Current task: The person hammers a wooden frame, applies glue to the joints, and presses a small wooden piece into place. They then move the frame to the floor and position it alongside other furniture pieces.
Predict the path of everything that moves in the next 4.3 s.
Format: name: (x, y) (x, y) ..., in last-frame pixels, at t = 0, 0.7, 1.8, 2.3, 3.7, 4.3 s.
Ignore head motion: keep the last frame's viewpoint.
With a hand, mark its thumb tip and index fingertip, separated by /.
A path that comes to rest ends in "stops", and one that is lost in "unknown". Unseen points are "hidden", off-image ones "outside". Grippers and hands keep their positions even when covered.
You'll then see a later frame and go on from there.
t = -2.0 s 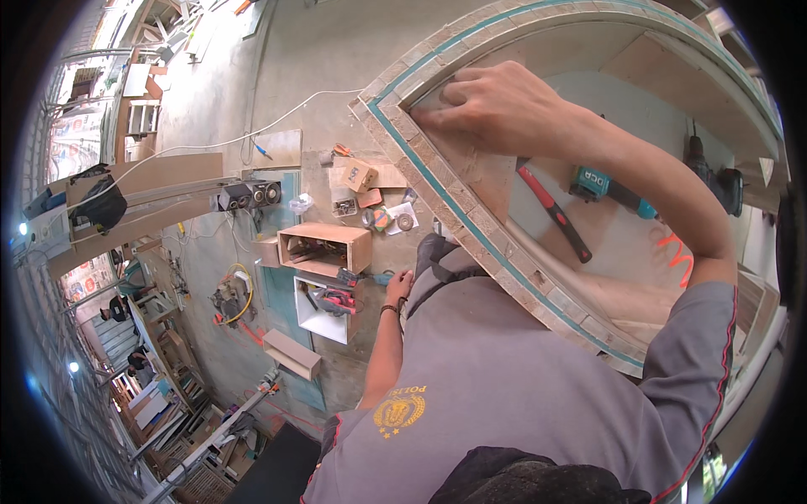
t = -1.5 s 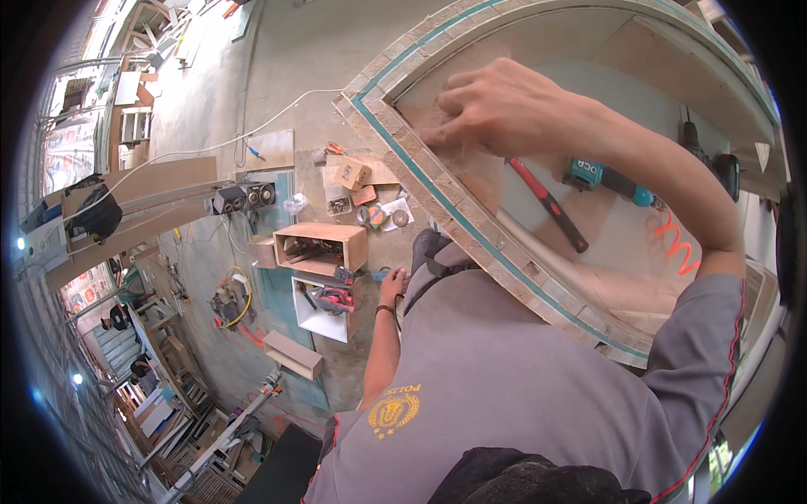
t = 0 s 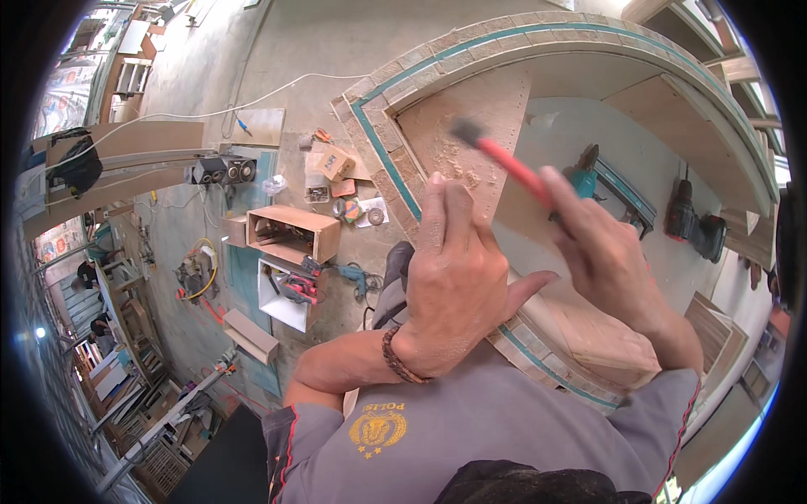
hammer with red and black handle: (535, 185) (498, 183) (484, 180) (469, 164) (477, 164) (588, 175)
left hand: (535, 274)/(465, 201) (518, 265)/(465, 204) (519, 254)/(470, 209) (513, 254)/(462, 202) (508, 246)/(464, 196) (527, 264)/(480, 210)
right hand: (557, 237)/(546, 173) (535, 229)/(504, 172) (525, 223)/(498, 168) (524, 220)/(492, 159) (516, 217)/(491, 156) (598, 230)/(599, 205)

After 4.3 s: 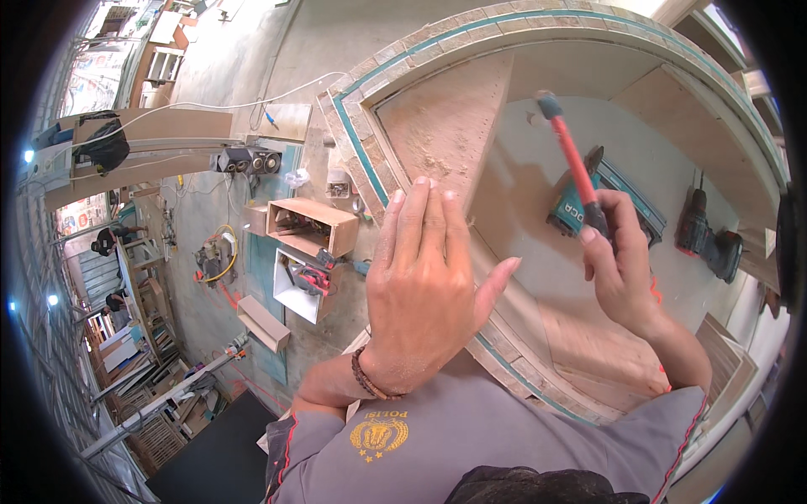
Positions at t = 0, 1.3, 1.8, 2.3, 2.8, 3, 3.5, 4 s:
hammer with red and black handle: (577, 171) (538, 240) (533, 240) (515, 238) (519, 243) stops
left hand: (501, 259)/(450, 199) (492, 163)/(425, 101) (516, 204)/(447, 121) (473, 247)/(411, 179) (439, 259)/(402, 200) stops
right hand: (587, 230)/(589, 203) (558, 277)/(564, 251) (539, 268)/(548, 244) (528, 257)/(531, 237) (412, 172)/(405, 124) (419, 188)/(405, 153) (414, 158)/(398, 135) (465, 218)/(441, 169)

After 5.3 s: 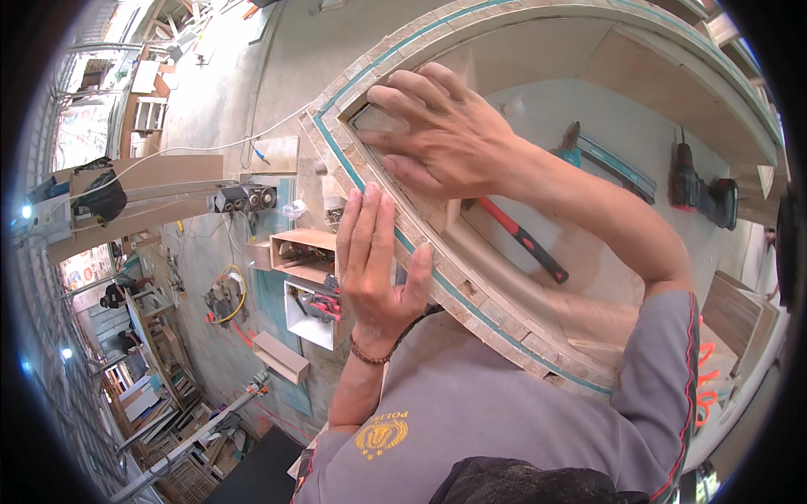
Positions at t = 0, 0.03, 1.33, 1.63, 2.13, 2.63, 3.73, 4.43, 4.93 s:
left hand: (418, 246)/(384, 198) (419, 246)/(384, 197) (284, 158)/(272, 135) (289, 136)/(284, 109) (328, 102)/(314, 73) (327, 105)/(320, 74) (324, 103)/(331, 79) stops
right hand: (390, 161)/(369, 138) (388, 159)/(368, 136) (423, 168)/(390, 140) (432, 175)/(403, 136) (436, 211)/(397, 178) (432, 205)/(424, 174) (410, 238)/(413, 193) (410, 236)/(409, 192) (392, 216)/(402, 181)

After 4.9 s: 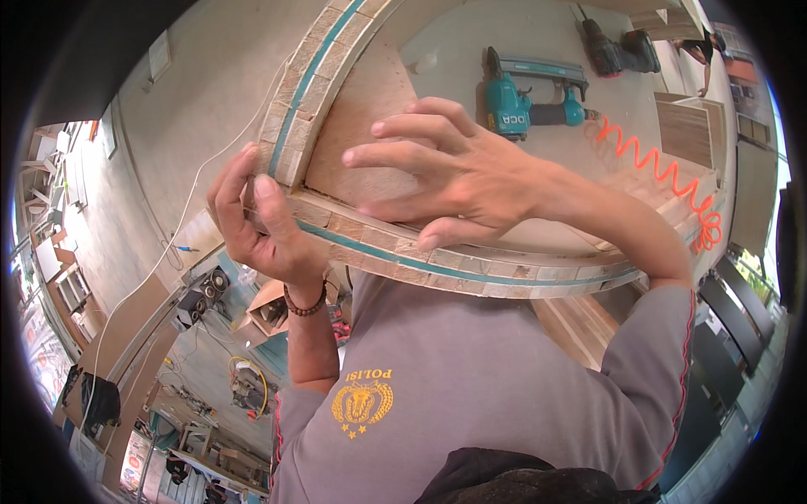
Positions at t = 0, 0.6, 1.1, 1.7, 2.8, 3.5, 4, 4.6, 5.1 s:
left hand: (254, 184)/(246, 150) (240, 188)/(238, 152) (250, 168)/(232, 141) (478, 373)/(474, 301) (461, 442)/(463, 432) (646, 262)/(668, 233) (655, 230)/(631, 183) (646, 204)/(598, 167) (640, 237)/(607, 228)
right hand: (418, 256)/(387, 209) (460, 237)/(432, 218) (544, 253)/(533, 223) (587, 236)/(598, 224) (600, 238)/(620, 223) (495, 288)/(485, 284) (492, 287)/(491, 287) (562, 251)/(559, 250) (617, 217)/(614, 212)

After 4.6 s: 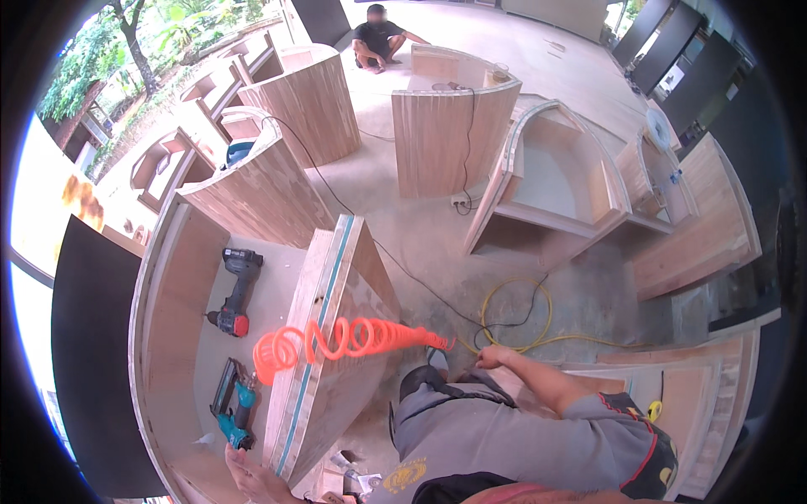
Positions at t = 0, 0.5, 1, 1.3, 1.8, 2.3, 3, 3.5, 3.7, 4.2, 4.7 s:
left hand: (228, 450)/(229, 445) (223, 479)/(219, 486) (298, 228)/(268, 223) (397, 137)/(369, 135) (403, 138)/(382, 146) (348, 141)/(335, 149) (332, 131)/(326, 140) (318, 83)/(316, 85) (320, 70)/(316, 69) (324, 67)/(321, 76) (324, 68)/(323, 75)
right hand: (475, 366)/(480, 363) (463, 289)/(466, 282) (448, 241)/(447, 243) (463, 190)/(462, 192) (455, 167)/(451, 169) (408, 99)/(405, 93) (391, 101)/(399, 107) (391, 107)/(399, 109) (389, 103)/(397, 106) (415, 102)/(426, 102) (417, 109)/(427, 109)

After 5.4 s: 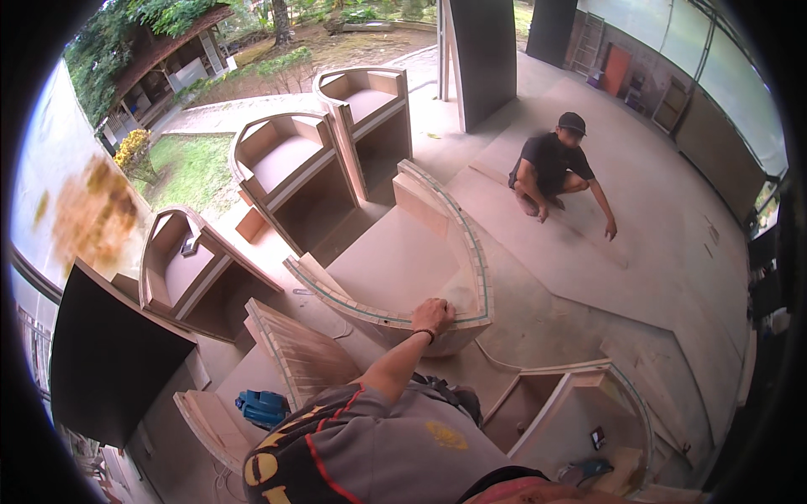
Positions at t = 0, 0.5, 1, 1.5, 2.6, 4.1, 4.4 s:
right hand: (529, 469)/(538, 472) (528, 468)/(536, 472) (528, 466)/(536, 470) (525, 468)/(531, 474) (516, 491)/(519, 497) stops

